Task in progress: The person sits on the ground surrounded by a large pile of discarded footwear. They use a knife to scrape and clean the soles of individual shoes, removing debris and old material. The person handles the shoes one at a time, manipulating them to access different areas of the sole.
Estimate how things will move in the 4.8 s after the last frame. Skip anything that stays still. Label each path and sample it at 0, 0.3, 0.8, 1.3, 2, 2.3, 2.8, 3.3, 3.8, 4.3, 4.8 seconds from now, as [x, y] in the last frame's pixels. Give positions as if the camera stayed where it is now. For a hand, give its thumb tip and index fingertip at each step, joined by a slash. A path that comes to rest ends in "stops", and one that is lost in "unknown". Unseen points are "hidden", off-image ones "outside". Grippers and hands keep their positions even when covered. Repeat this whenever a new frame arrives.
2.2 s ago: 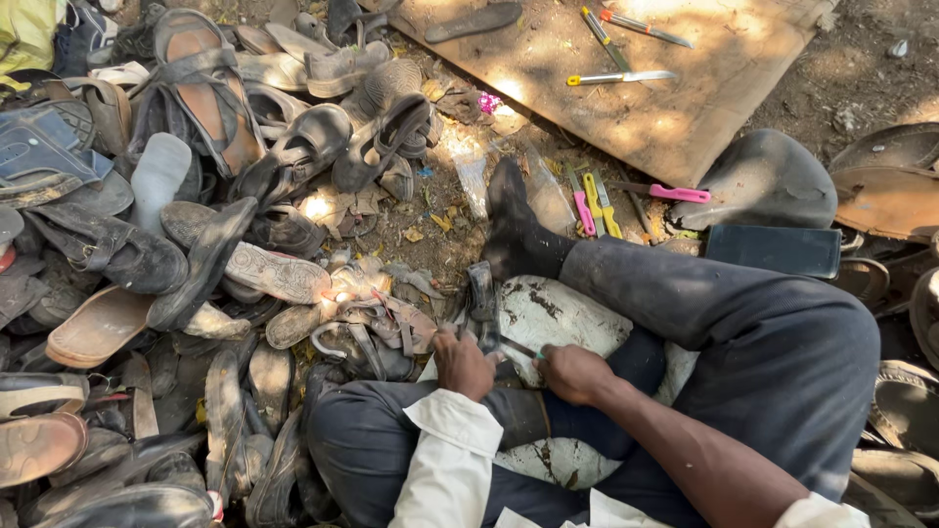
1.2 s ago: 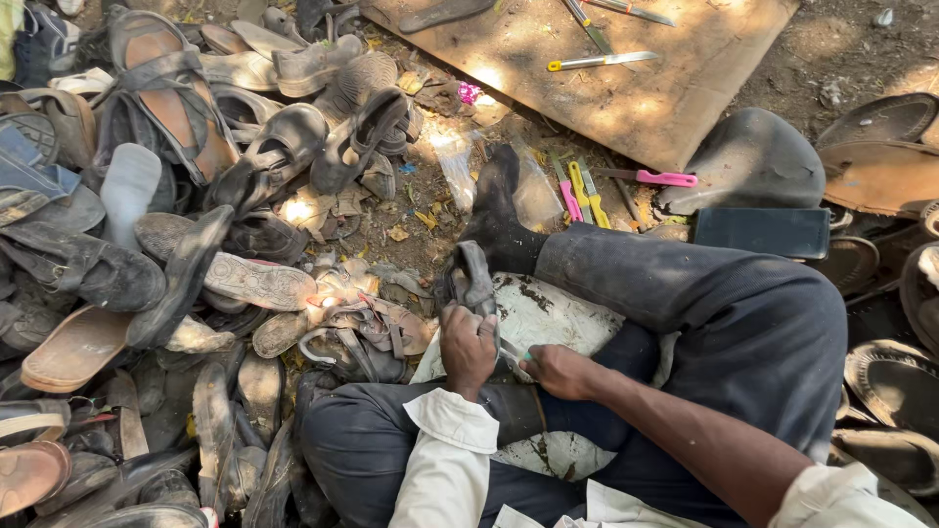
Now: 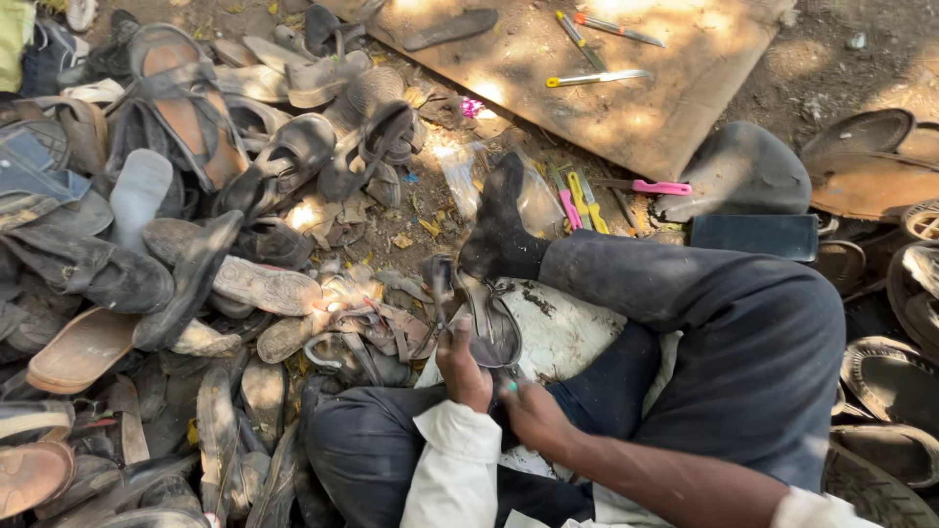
knife with teal handle: [509, 383] [488, 320] [497, 354] [519, 385] [537, 347] [516, 331] [499, 335] [505, 327] [501, 326] [514, 321] [507, 333]
small grey strapped sandal: [484, 318] [470, 319] [478, 324] [483, 318] [490, 315] [470, 318] [461, 319] [462, 309] [456, 298] stops
left hand: [462, 325]/[466, 323] [473, 350]/[458, 354] [469, 366]/[460, 364] [445, 387]/[440, 377] [490, 313]/[478, 318] [459, 334]/[451, 337] [459, 334]/[443, 341] [485, 334]/[437, 322] [505, 341]/[433, 306] stops
right hand: [506, 390]/[509, 410] [505, 338]/[495, 318] [523, 376]/[513, 369] [549, 399]/[537, 392] [556, 359]/[540, 341] [536, 352]/[523, 335] [518, 349]/[505, 339] [522, 341]/[509, 327] [525, 341]/[509, 328] [534, 339]/[524, 321] [523, 345]/[516, 335]

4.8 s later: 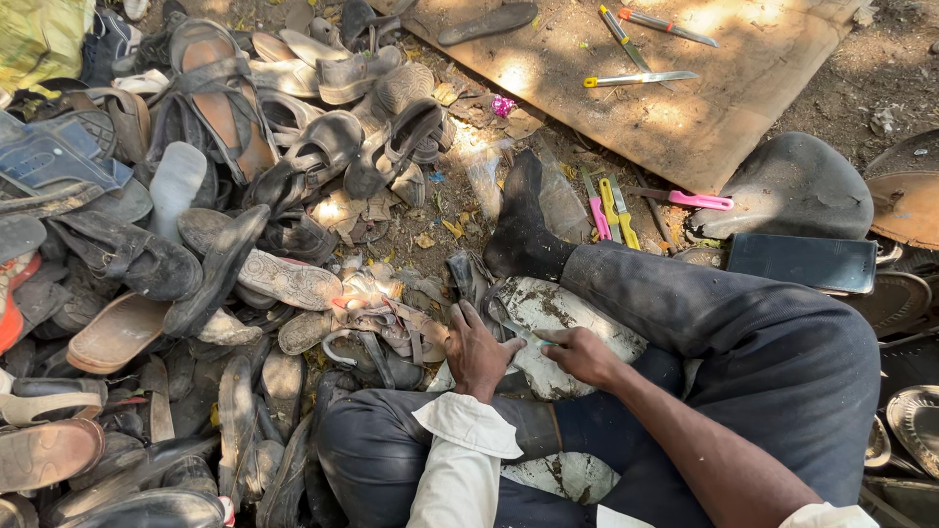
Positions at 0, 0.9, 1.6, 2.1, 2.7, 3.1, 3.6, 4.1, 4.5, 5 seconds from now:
knife with teal handle: [528, 336] [520, 365] [527, 331] [717, 272] [604, 304] [578, 329] [574, 318] [574, 313] [574, 317] [604, 294]
small grey strapped sandal: [477, 298] [473, 333] [475, 336] [636, 270] hidden hidden hidden hidden hidden hidden
dusty black slip-on shoe: [129, 254] [129, 254] [129, 254] [129, 254] [129, 254] [103, 249] [411, 249] [453, 294] stops
tan slide sandal: [117, 333] [117, 333] [117, 333] [117, 333] [117, 333] [117, 333] [117, 333] [104, 328] [89, 365] [561, 316]
left hand: [525, 343]/[457, 300] [411, 278]/[403, 263] [462, 322]/[448, 327] [380, 308]/[382, 309] [261, 276]/[214, 271] [132, 287]/[112, 269] [449, 258]/[432, 255] [110, 328]/[83, 331] [85, 417]/[61, 410] [555, 366]/[551, 361]
right hand: [543, 349]/[537, 338] [537, 368]/[522, 354] [519, 359]/[533, 363] [596, 295]/[600, 300] [598, 325]/[598, 338] [582, 346]/[592, 352] [577, 338]/[588, 350] [580, 336]/[591, 346] [577, 338]/[590, 347] [521, 337]/[512, 344]

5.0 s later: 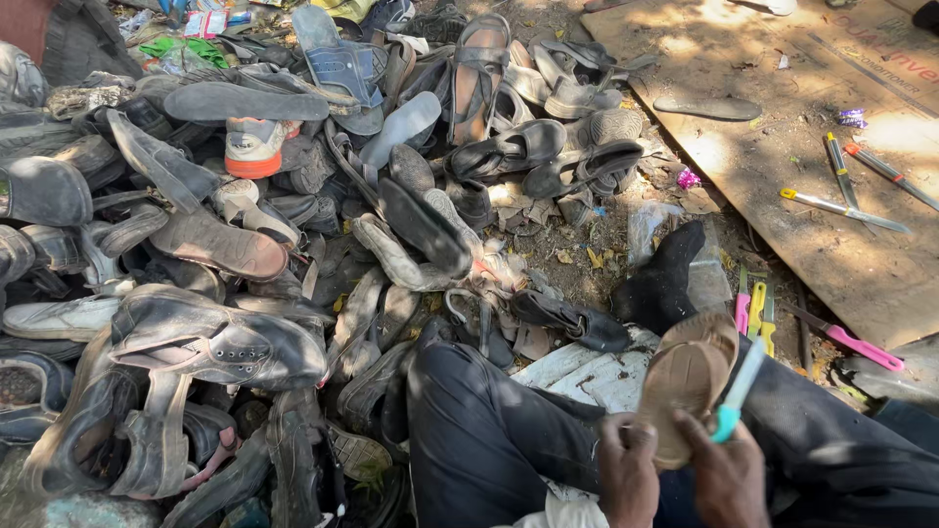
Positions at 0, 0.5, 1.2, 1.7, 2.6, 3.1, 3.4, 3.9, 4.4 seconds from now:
knife with teal handle: [738, 390] [726, 420] [711, 455] [623, 364] [609, 331] [613, 357] [601, 358] [598, 369] [618, 385]
dusty black slip-on shoe: [572, 320] [582, 317] [609, 335] [601, 337] [601, 330] [596, 339] [595, 337] [598, 344] [603, 358]
left hand: [646, 429]/[641, 424] [556, 316]/[557, 299] [593, 364]/[587, 358] [595, 357]/[585, 359] [592, 352]/[588, 351] [600, 345]/[583, 346] [598, 351]/[587, 347] [591, 349]/[589, 343] [614, 342]/[598, 347]
right hand: [635, 383]/[622, 385] [753, 451]/[740, 432] [721, 437]/[698, 468] [629, 373]/[635, 381] [613, 362]/[617, 360] [611, 371]/[612, 383] [602, 363]/[605, 376] [592, 379]/[593, 390] [613, 396]/[610, 409]

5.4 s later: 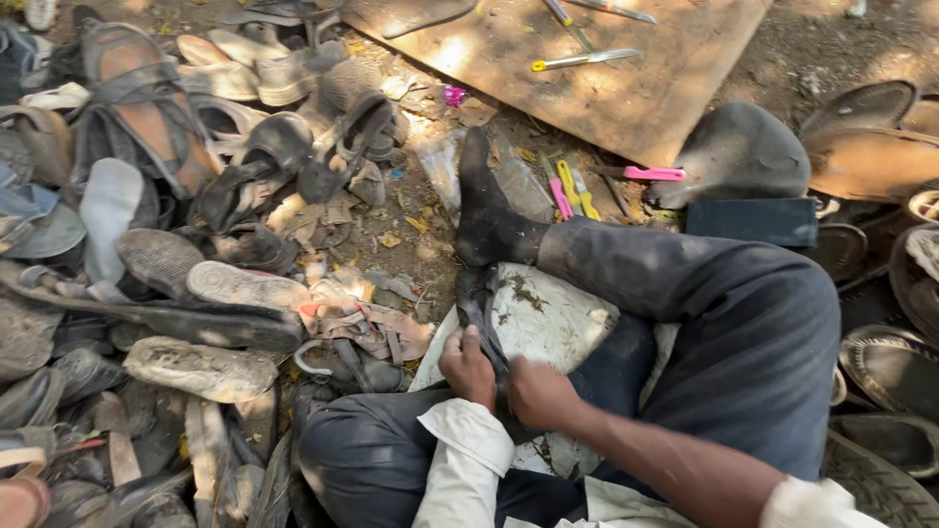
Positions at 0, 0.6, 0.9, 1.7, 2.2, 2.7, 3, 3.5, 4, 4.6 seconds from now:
knife with teal handle: hidden [535, 356] [547, 330] [495, 316] [499, 345] [505, 353] [508, 357] [507, 354] [507, 352] [502, 300]
dusty black slip-on shoe: [478, 315] [474, 308] [479, 294] [461, 292] [455, 294] [463, 295] [470, 297] [471, 295] [477, 301] [436, 322]
left hand: [464, 326]/[468, 330] [473, 322]/[476, 327] [498, 320]/[490, 329] [472, 318]/[476, 322] [471, 318]/[477, 322] [466, 316]/[476, 316] [463, 313]/[472, 310] [486, 315]/[490, 313] [490, 326]/[496, 320] [481, 292]/[469, 290]
right hand: [512, 387]/[520, 376] [543, 374]/[546, 375] [554, 353]/[557, 361] [502, 332]/[510, 333] [512, 367]/[527, 367] [503, 349]/[516, 346] [508, 371]/[512, 387] [489, 352]/[484, 369] [503, 358]/[506, 373] [497, 308]/[507, 315]

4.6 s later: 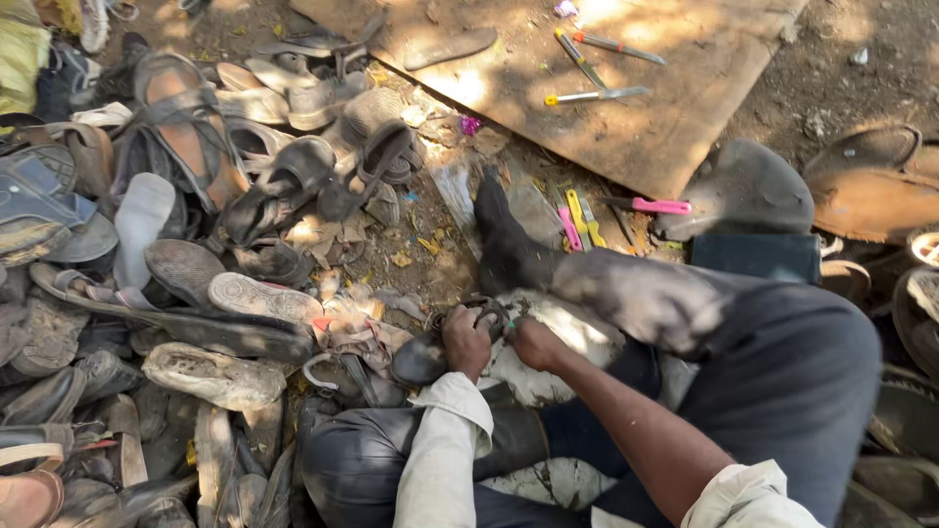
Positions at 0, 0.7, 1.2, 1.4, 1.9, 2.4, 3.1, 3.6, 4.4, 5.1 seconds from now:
knife with teal handle: [512, 326] [499, 341] [491, 361] [486, 361] [488, 369] [495, 362] [489, 341] [484, 343] [521, 378] [544, 381]
dusty black slip-on shoe: [446, 343] [444, 338] [441, 326] [439, 330] [450, 334] [455, 331] [457, 318] [455, 318] [490, 325] [488, 345]
left hand: [492, 317]/[481, 314] [476, 308]/[466, 312] [452, 308]/[456, 306] [443, 310]/[446, 304] [445, 327]/[435, 324] [467, 370]/[454, 363] [479, 357]/[471, 362] [473, 350]/[471, 357] [485, 347]/[488, 348] [466, 340]/[463, 345]
right hand: [507, 333]/[516, 341] [496, 350]/[510, 350] [492, 373]/[500, 378] [488, 373]/[498, 381] [495, 382]/[506, 394] [499, 375]/[508, 384] [487, 343]/[498, 358] [483, 353]/[493, 358] [513, 396]/[521, 415] [548, 407]/[547, 422]

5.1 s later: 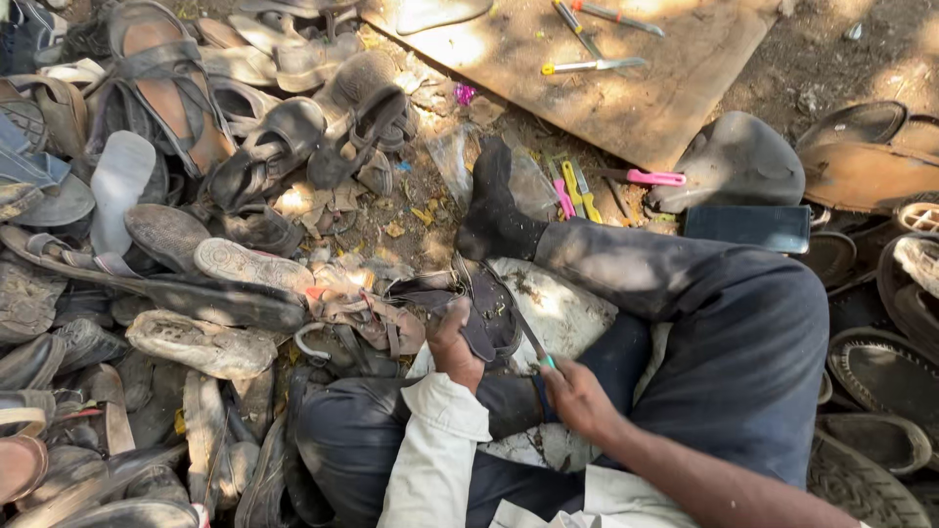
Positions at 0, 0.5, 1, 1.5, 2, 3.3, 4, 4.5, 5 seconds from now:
knife with teal handle: [537, 346] [526, 357] [534, 344] [519, 329] hidden [488, 316] [502, 335] [514, 351] [546, 339]
left hand: [459, 307]/[456, 312] [479, 353]/[468, 338] [507, 340]/[505, 340] [503, 340]/[499, 344] [499, 336]/[495, 341] [460, 317]/[441, 314] [454, 335]/[448, 349] [422, 374]/[416, 371] [520, 328]/[477, 285]
right hand: [541, 371]/[540, 386] [535, 375]/[541, 375] [548, 364]/[548, 378] [519, 336]/[526, 339] [517, 356]/[524, 357] [508, 328]/[494, 313] [502, 352]/[481, 335] [544, 359]/[524, 347] [557, 351]/[544, 331]

